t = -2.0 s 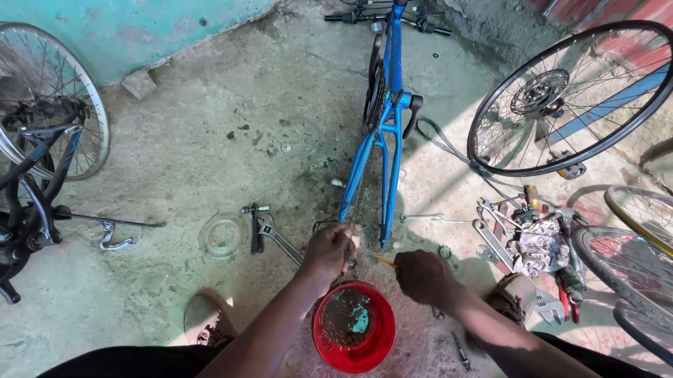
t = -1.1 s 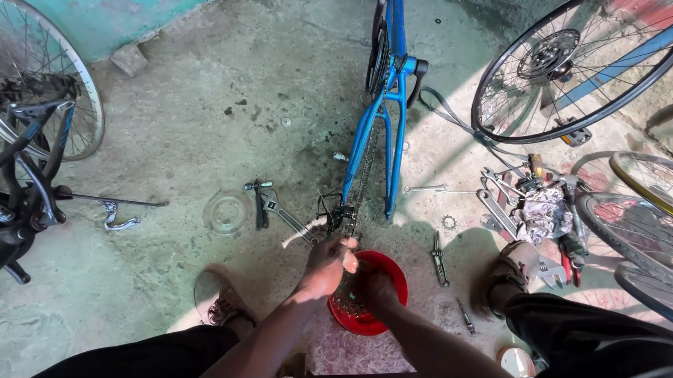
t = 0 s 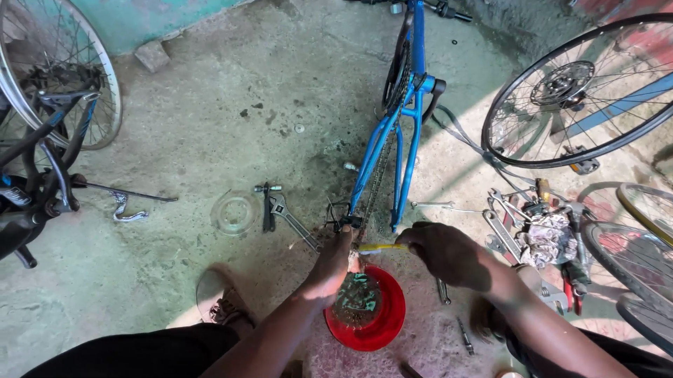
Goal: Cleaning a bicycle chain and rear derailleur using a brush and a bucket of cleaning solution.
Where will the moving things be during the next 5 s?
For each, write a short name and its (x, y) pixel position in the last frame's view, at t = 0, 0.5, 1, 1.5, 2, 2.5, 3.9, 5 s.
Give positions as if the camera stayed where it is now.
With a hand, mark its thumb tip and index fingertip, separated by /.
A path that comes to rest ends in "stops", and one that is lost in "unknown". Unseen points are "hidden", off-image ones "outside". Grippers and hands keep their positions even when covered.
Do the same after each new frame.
yellow toothbrush: (383, 247) (364, 274) (379, 219) (379, 218) (366, 241) (387, 199) (403, 193) (360, 246)
bicycle chain: (380, 173) (378, 176) (377, 168) (379, 164) (381, 170) (379, 173) (379, 161) (375, 148)
left hand: (348, 227)/(361, 235) (330, 222)/(349, 234) (333, 217)/(360, 234) (329, 219)/(366, 239) (338, 222)/(368, 243) (338, 222)/(367, 244) (350, 227)/(364, 240) (349, 206)/(350, 201)
right hand: (407, 244)/(400, 250) (386, 255)/(384, 262) (401, 214)/(405, 205) (397, 221)/(397, 216) (396, 231)/(389, 235) (401, 213)/(399, 217) (416, 197)/(424, 204) (381, 246)/(367, 254)

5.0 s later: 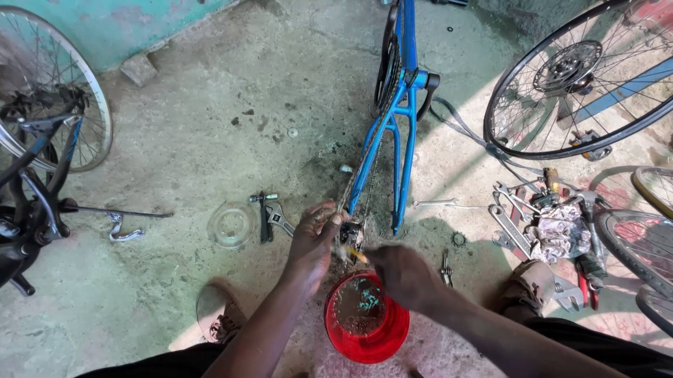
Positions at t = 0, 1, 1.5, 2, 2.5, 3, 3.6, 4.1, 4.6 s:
yellow toothbrush: (357, 255) (358, 260) (379, 246) (398, 297) hidden hidden (394, 277) (378, 237) (385, 212)
bicycle chain: (368, 152) (366, 151) (379, 158) (389, 180) (375, 188) (378, 175) (377, 183) (372, 179) (370, 170)
left hand: (343, 216)/(345, 209) (333, 211)/(340, 208) (348, 209)/(360, 211) (371, 261)/(379, 267) (357, 273)/(347, 260) (350, 267)/(358, 251) (348, 245)/(360, 258) (331, 241)/(348, 245) (331, 240)/(364, 252)
right hand: (380, 256)/(366, 264) (372, 257)/(372, 267) (395, 251)/(395, 260) (420, 293)/(424, 299) (367, 298)/(363, 299) (355, 315)/(353, 308) (419, 276)/(412, 273) (398, 238)/(396, 242) (407, 225)/(399, 235)

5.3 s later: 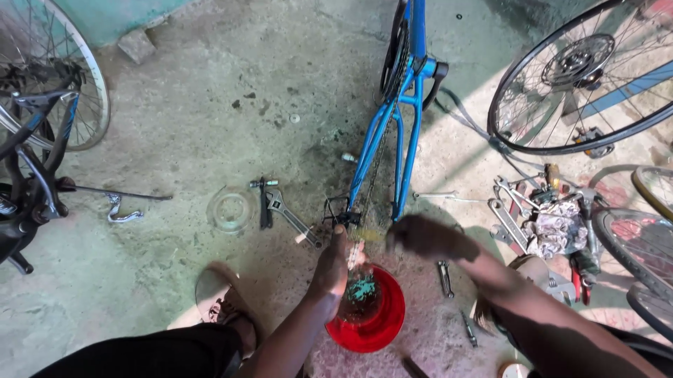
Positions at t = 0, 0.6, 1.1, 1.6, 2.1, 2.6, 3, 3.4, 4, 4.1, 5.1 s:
yellow toothbrush: (370, 235) (356, 260) (346, 243) (367, 251) (347, 248) (359, 252) (363, 248) (356, 243) (357, 247) (361, 251) (392, 237)
bicycle chain: (376, 163) (371, 159) (371, 150) (367, 151) (370, 149) (372, 153) (370, 150) (377, 144) (379, 146) (382, 144) (396, 124)
left hand: (332, 228)/(356, 237) (345, 226)/(352, 240) (333, 223)/(344, 239) (328, 223)/(339, 232) (332, 223)/(342, 234) (341, 224)/(351, 229) (339, 220)/(345, 225) (337, 218)/(339, 224) (343, 218)/(345, 222) (345, 216)/(351, 219) (372, 182)/(380, 185)
right hand: (393, 236)/(391, 250) (370, 247)/(383, 262) (368, 235)/(363, 248) (378, 240)/(381, 250) (360, 233)/(362, 237) (376, 247)/(376, 250) (382, 252)/(383, 264) (377, 249)/(362, 262) (380, 258)/(375, 274) (384, 262)/(377, 269) (417, 254)/(407, 252)

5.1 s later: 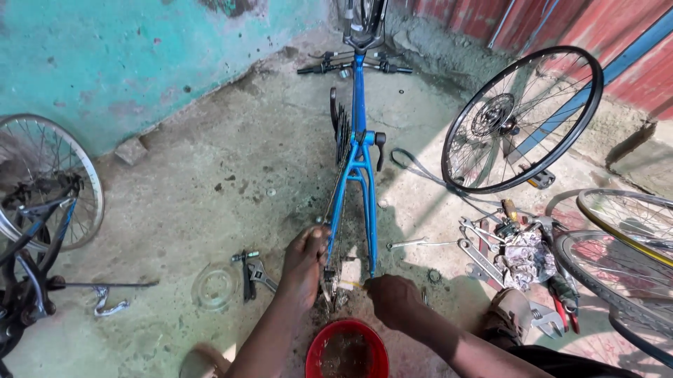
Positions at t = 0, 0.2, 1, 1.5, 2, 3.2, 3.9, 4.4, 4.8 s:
yellow toothbrush: (355, 285) (359, 275) (336, 301) (327, 308) (326, 300) (324, 303) hidden hidden (346, 341)
bicycle chain: (338, 184) (343, 209) (336, 201) (330, 199) (329, 199) (324, 207) (320, 216) stops
left hand: (319, 235)/(328, 236) (327, 286)/(335, 292) (309, 277)/(319, 279) (301, 274)/(305, 272) (300, 268)/(304, 265) (301, 284)/(303, 274) (305, 277)/(317, 278) (304, 279)/(319, 278) (294, 269)/(319, 277)
right hand: (380, 296)/(372, 296) (385, 287)/(377, 286) (355, 316)/(352, 323) (348, 311)/(343, 322) (342, 313)/(334, 312) (335, 327)/(331, 306) (358, 352)/(352, 340) (345, 369)/(354, 362) (363, 323)/(356, 330)

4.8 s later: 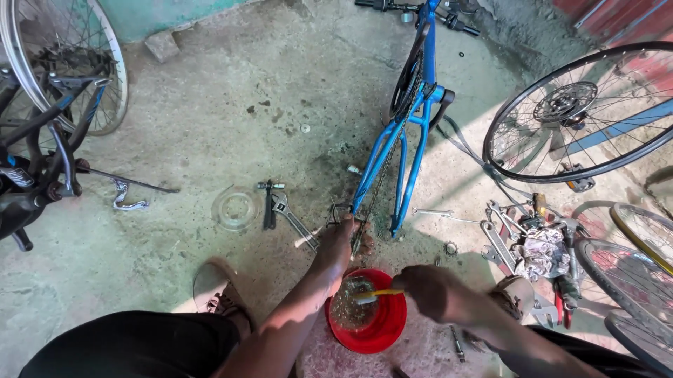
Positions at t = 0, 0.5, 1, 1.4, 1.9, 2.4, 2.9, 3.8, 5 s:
yellow toothbrush: (382, 293) (388, 213) (386, 226) (380, 213) (390, 205) (479, 159) (409, 207) (399, 237) hidden
left hand: (347, 213)/(367, 227) (334, 220)/(364, 235) (337, 219)/(351, 231) (338, 209)/(354, 227) (341, 209)/(356, 222) (328, 190)/(346, 209) (401, 215)/(389, 215) (380, 200)/(386, 209) (356, 232)/(361, 225)
right hand: (403, 281)/(393, 285) (406, 223)/(407, 217) (401, 231)/(403, 228) (400, 222)/(400, 224) (402, 215)/(409, 210) (472, 182)/(461, 177) (415, 219)/(399, 230) (415, 252)/(409, 265) (360, 325)/(358, 317)

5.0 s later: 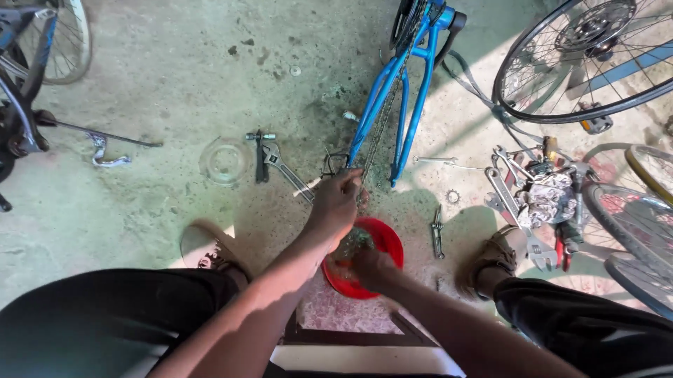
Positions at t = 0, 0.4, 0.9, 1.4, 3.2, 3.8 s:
yellow toothbrush: hidden (400, 247) (372, 217) (391, 193) (376, 204) (384, 185)
bicycle chain: (385, 116) (376, 127) (385, 131) (380, 123) (390, 125) (384, 119)
left hand: (353, 176)/(359, 169) (349, 203)/(356, 205) (344, 187)/(370, 204) (340, 167)/(356, 191) (338, 167)/(374, 193) (345, 142)/(383, 161)
right hand: (359, 268)/(357, 260) (433, 253)/(423, 257) (397, 217)/(397, 221) (420, 186)/(426, 185) (399, 196)/(398, 201) (397, 202)/(397, 220)

